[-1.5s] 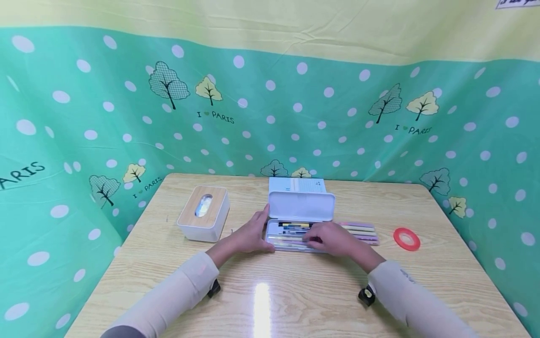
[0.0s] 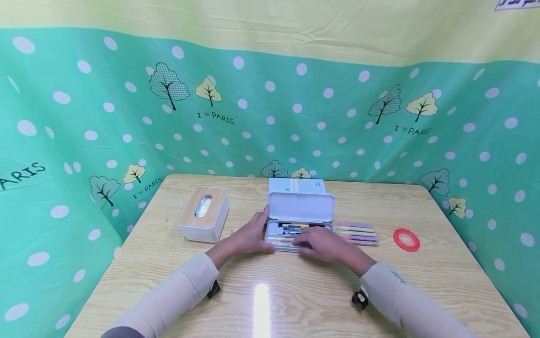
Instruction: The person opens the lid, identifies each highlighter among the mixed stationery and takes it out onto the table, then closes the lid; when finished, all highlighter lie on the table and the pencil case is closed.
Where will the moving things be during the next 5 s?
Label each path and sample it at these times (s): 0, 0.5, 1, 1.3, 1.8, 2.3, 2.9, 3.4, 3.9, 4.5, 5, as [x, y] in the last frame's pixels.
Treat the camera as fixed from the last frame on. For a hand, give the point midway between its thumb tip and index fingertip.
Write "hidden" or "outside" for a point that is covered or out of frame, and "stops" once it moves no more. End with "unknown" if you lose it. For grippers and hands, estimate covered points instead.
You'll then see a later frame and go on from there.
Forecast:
pale yellow highlighter: [285, 243] [285, 243] [285, 243] [282, 243] [285, 240] [300, 235] [337, 237] [354, 243] [358, 246] [357, 246] [363, 247]
right hand: [291, 250] [287, 250] [284, 248] [281, 248] [283, 243] [307, 240] [335, 241] [350, 246] [355, 249] [352, 242] [329, 236]

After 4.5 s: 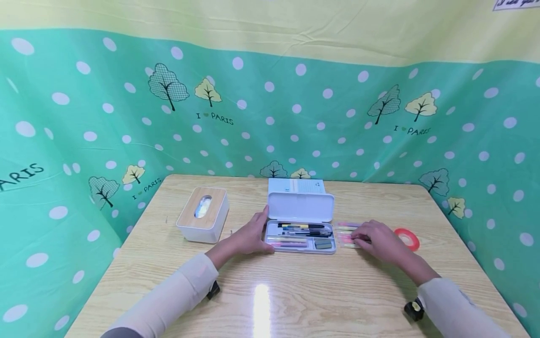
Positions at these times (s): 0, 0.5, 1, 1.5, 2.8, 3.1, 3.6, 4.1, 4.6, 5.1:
pink highlighter: [289, 244] [289, 244] [289, 244] [289, 244] [290, 242] [295, 241] [315, 236] [342, 228] [356, 224] [356, 222]
right hand: [351, 242] [329, 237] [305, 240] [299, 246] [303, 246] [310, 244] [330, 241] [353, 234] [371, 229] [371, 225]

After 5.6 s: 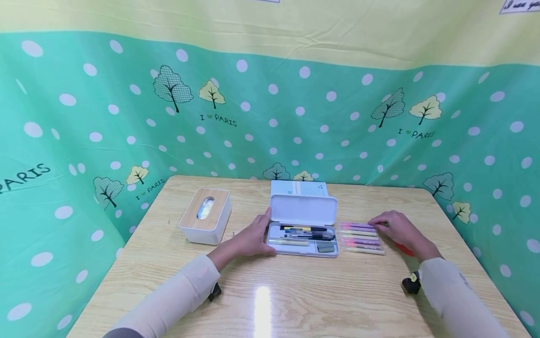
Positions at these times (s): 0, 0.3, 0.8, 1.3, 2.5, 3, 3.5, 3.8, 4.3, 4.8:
cream highlighter with bluish tip: [289, 242] [289, 242] [289, 242] [289, 242] [289, 242] [289, 242] [289, 244] [289, 244] [290, 244] [305, 238]
right hand: [372, 227] [371, 227] [368, 224] [351, 225] [304, 246] [302, 247] [301, 249] [301, 249] [302, 247] [319, 241]

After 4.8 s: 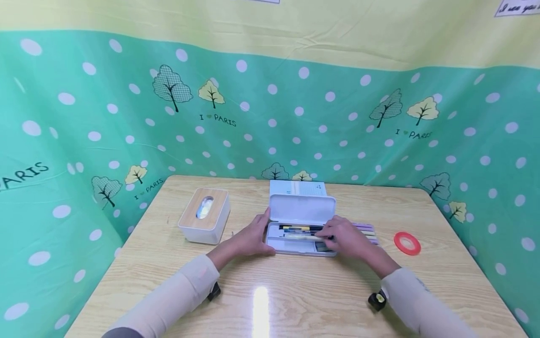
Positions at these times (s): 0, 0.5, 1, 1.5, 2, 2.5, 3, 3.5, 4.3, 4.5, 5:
cream highlighter with bluish tip: [304, 238] [342, 228] [356, 222] [355, 220] [355, 222] [355, 221] [349, 221] [349, 221] [349, 221] [349, 221] hidden
left hand: [270, 230] [270, 230] [270, 230] [270, 230] [270, 230] [271, 230] [271, 230] [271, 230] [270, 230] [270, 229] [272, 215]
right hand: [317, 240] [347, 231] [369, 226] [367, 224] [366, 224] [365, 223] [356, 214] [338, 203] [332, 203] [333, 205] [333, 218]

